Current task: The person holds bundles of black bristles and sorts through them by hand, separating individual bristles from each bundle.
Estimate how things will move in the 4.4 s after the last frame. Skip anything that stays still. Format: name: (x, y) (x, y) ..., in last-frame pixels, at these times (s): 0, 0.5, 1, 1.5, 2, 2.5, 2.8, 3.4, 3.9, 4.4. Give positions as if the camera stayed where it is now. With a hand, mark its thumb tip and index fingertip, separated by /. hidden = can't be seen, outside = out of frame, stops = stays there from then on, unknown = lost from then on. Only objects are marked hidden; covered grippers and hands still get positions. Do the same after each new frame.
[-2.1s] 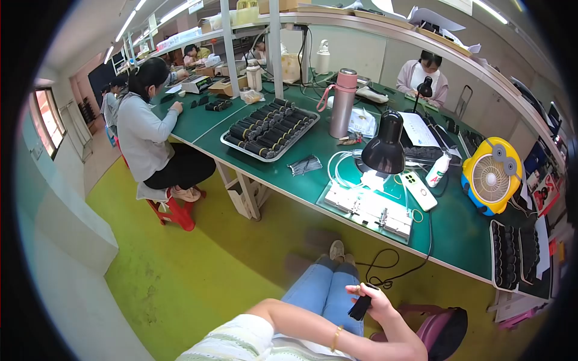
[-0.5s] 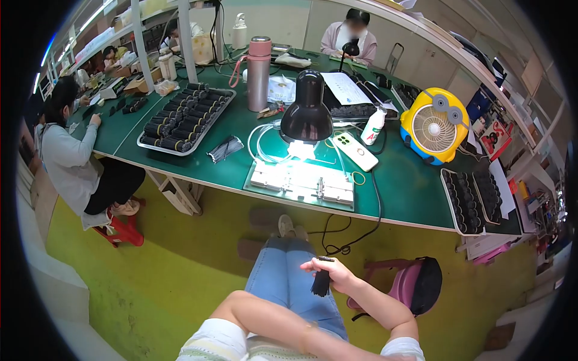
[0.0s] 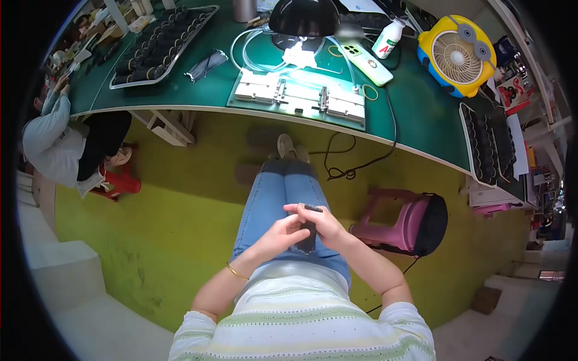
bundle of black bristles: (307, 231) (301, 251) (288, 200) (285, 157) (284, 134) stops
left hand: (307, 228)/(312, 223) (309, 259)/(311, 253) (298, 203)/(303, 198) (300, 163)/(302, 158) (300, 134)/(300, 130) stops
right hand: (299, 206)/(287, 208) (298, 219)/(291, 212) (308, 186)/(301, 177) (302, 141)/(298, 146) (298, 116)/(293, 122) (299, 112)/(293, 116) (301, 112)/(293, 116) (296, 112)/(290, 119) (301, 110)/(293, 117) (297, 111)/(292, 122)

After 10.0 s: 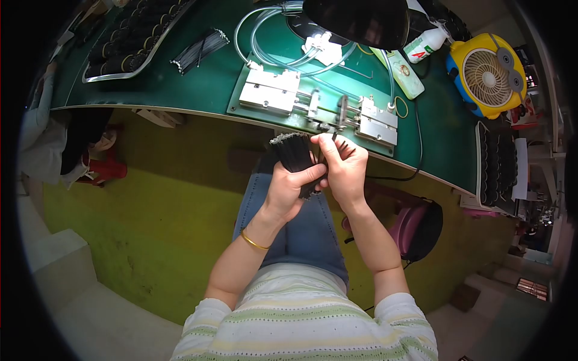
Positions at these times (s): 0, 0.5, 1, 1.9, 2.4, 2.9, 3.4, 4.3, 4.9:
left hand: (323, 166)/(321, 162) (327, 164)/(323, 163) (324, 166)/(318, 167) (317, 168)/(318, 161) (317, 166)/(318, 153) (318, 162)/(320, 150) (316, 161)/(317, 150) (317, 161)/(318, 146) (319, 159)/(320, 145)

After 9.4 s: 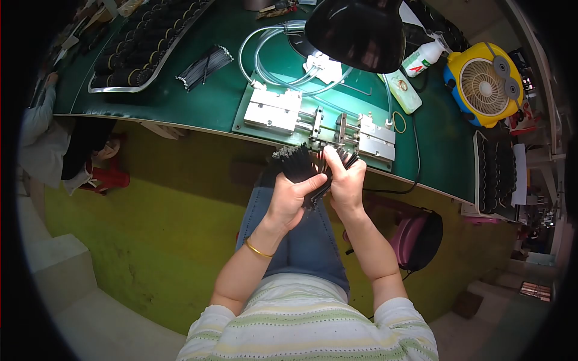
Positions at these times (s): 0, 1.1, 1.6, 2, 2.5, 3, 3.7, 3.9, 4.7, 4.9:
left hand: (323, 177)/(322, 164) (325, 179)/(320, 175) (324, 180)/(319, 180) (324, 177)/(320, 177) (316, 182)/(318, 174) stops

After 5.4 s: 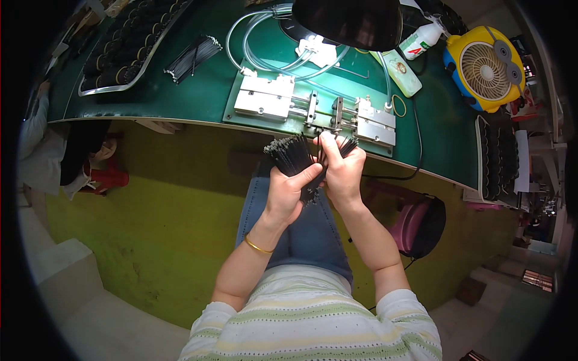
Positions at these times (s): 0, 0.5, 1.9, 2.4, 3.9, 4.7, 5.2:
bundle of black bristles: (300, 164) (298, 167) (295, 179) (292, 210) (302, 166) stops
left hand: (318, 165)/(317, 157) (315, 169)/(314, 160) (316, 179)/(312, 176) (311, 208)/(309, 203) (324, 169)/(318, 165) (321, 172)/(315, 167) (322, 166)/(317, 166)
right hand: (326, 134)/(315, 145) (321, 139)/(311, 146) (313, 150)/(305, 157) (303, 179)/(297, 186) (324, 133)/(316, 143) (323, 137)/(314, 144) (324, 135)/(315, 148)

